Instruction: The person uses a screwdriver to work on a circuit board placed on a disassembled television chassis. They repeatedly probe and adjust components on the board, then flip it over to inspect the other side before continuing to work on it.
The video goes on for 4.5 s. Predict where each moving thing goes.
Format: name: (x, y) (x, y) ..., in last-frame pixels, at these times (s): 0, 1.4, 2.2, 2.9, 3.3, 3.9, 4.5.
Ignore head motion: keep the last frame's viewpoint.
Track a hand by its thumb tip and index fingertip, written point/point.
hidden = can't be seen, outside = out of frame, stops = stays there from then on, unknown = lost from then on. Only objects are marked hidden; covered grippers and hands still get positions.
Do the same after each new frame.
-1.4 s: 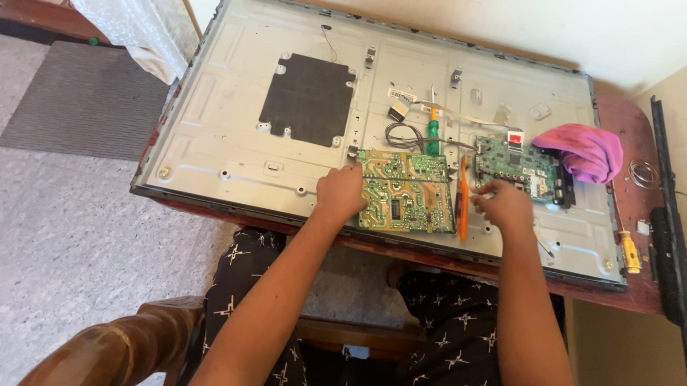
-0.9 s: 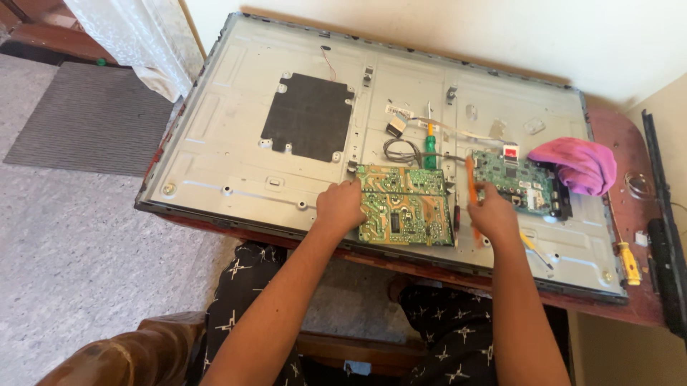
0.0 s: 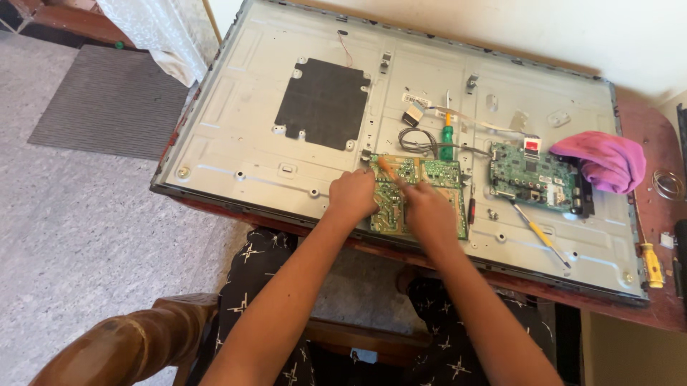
orange toothbrush: (400, 183) (444, 182) (397, 204) (409, 198) (455, 186) (446, 203) (437, 193)
right hand: (410, 197)/(397, 178) (446, 194)/(439, 179) (404, 221)/(399, 203) (409, 216)/(407, 192) (452, 203)/(451, 178) (449, 215)/(444, 189) (438, 207)/(433, 181)

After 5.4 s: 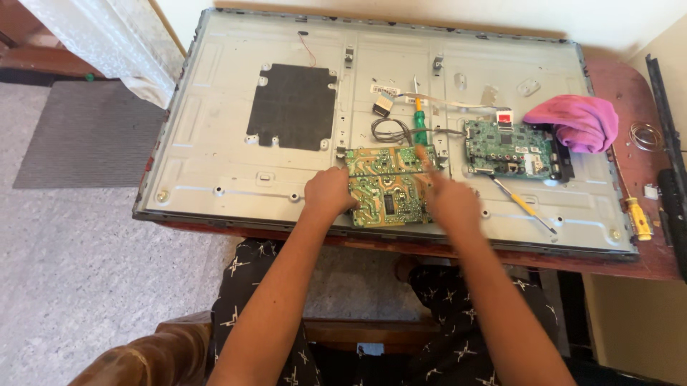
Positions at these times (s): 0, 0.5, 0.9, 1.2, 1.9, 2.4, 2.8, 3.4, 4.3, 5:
orange toothbrush: (435, 178) (435, 181) (379, 197) (448, 192) (449, 194) (424, 194) (390, 209) (406, 189) (442, 174) (416, 184)
right hand: (430, 184)/(430, 164) (434, 187)/(428, 171) (386, 215)/(379, 195) (448, 207)/(444, 181) (441, 208)/(442, 185) (421, 214)/(416, 190) (399, 222)/(392, 199) (408, 200)/(406, 180) (441, 183)/(439, 163) (416, 199)/(410, 178)

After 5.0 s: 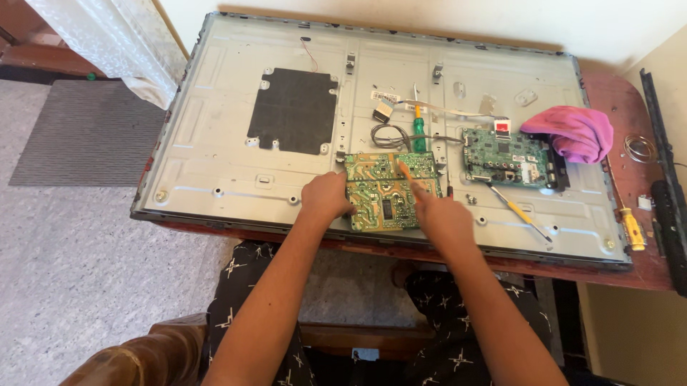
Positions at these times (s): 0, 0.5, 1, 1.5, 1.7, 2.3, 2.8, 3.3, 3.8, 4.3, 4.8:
orange toothbrush: (416, 190) (389, 184) (395, 218) (395, 221) (393, 188) (405, 186) (410, 186) (413, 197) (416, 197) (432, 207) (438, 208)
left hand: (353, 215)/(342, 189) (337, 194)/(343, 184) (337, 194)/(342, 187) (336, 194)/(341, 186) (340, 196)/(342, 187) (350, 202)/(342, 190) (347, 204)/(340, 192) stops
right hand: (416, 205)/(410, 184) (401, 191)/(386, 179) (414, 221)/(391, 212) (416, 219)/(388, 214) (408, 197)/(393, 187) (415, 197)/(402, 184) (421, 197)/(405, 184) (427, 209)/(413, 197) (431, 207)/(415, 196) (448, 219)/(426, 204) (453, 217)/(435, 201)

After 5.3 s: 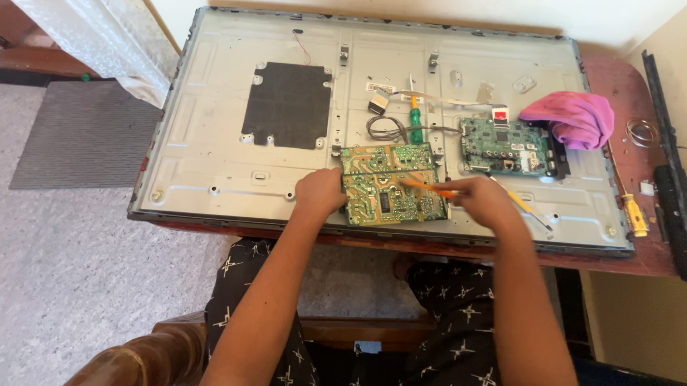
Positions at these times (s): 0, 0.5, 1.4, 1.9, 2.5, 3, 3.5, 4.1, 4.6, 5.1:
orange toothbrush: (438, 191) (417, 214) (415, 186) (414, 226) (412, 209) (419, 207) (426, 218) (445, 191) (448, 197) (453, 204)
right hand: (451, 200)/(435, 186) (442, 216)/(418, 206) (438, 201)/(415, 186) (441, 228)/(413, 219) (434, 214)/(410, 204) (444, 207)/(417, 198) (450, 220)/(424, 211) (469, 203)/(442, 188) (474, 207)/(448, 193) (476, 208)/(455, 198)

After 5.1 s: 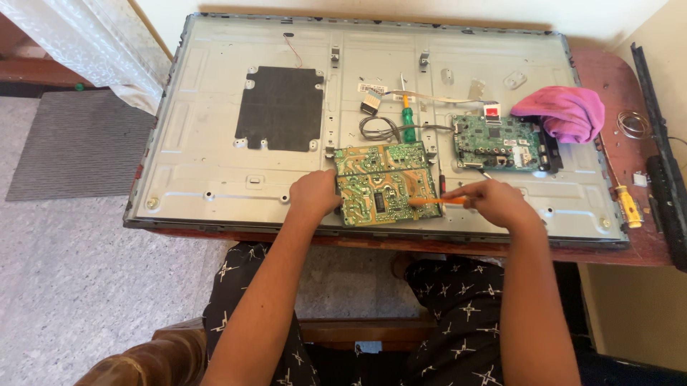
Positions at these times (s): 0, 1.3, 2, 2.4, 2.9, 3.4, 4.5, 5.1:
orange toothbrush: (448, 200) (454, 170) (417, 211) (405, 208) (431, 211) (422, 198) (381, 202) (424, 195)
right hand: (471, 204)/(450, 195) (471, 180)/(459, 168) (440, 215)/(420, 206) (443, 213)/(405, 204) (452, 215)/(431, 204) (441, 200)/(421, 191) (403, 208)/(383, 198) (443, 203)/(426, 191)

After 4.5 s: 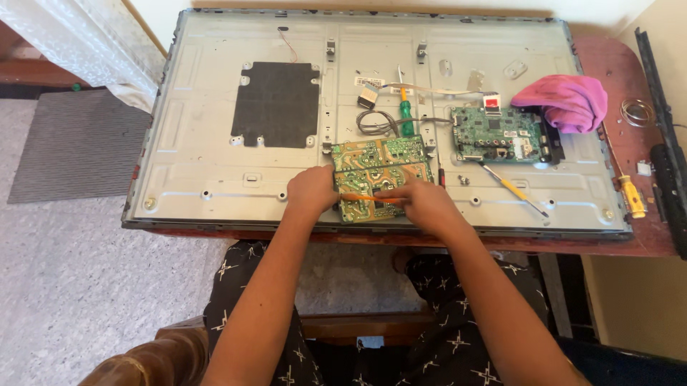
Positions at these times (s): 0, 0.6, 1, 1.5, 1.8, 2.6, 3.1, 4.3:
orange toothbrush: (379, 199) (422, 191) (410, 179) (378, 188) (389, 179) (368, 176) (360, 166) (379, 179)
right hand: (402, 205)/(381, 195) (442, 199)/(425, 188) (426, 188)/(408, 175) (395, 198)/(373, 183) (407, 189)/(384, 173) (382, 186)/(363, 169) (374, 185)/(359, 163) (392, 191)/(373, 167)

